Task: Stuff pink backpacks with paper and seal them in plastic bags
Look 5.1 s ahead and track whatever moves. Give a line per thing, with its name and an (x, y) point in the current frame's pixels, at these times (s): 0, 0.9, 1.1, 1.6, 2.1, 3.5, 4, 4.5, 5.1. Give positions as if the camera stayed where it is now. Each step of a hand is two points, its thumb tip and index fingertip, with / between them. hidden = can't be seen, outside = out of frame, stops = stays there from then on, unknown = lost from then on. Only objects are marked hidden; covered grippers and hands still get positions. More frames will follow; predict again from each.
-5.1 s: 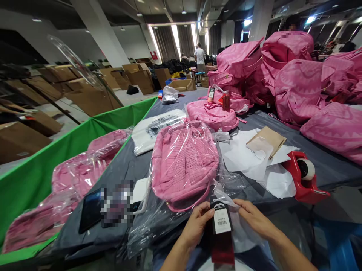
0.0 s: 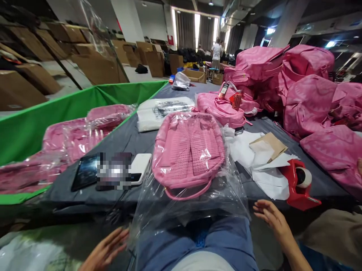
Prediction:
left hand: (116, 237)/(126, 224) (125, 215)/(126, 206) (130, 218)/(128, 212) (119, 198)/(129, 204) (179, 194)/(171, 179) (179, 179)/(176, 185) unknown
right hand: (260, 206)/(254, 204) (253, 191)/(252, 188) (252, 195)/(251, 191) (247, 174)/(246, 175) (247, 173)/(247, 175) (298, 185)/(297, 188) (310, 190)/(307, 199) (322, 209)/(320, 219) (206, 184)/(217, 187)

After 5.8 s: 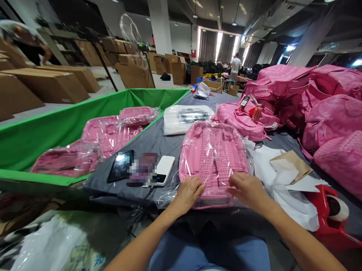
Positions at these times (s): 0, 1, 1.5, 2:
left hand: (205, 183)/(202, 193) (191, 185)/(190, 186) unknown
right hand: (228, 182)/(233, 182) (356, 237)/(353, 244) (351, 223)/(344, 232) (333, 231)/(333, 251)

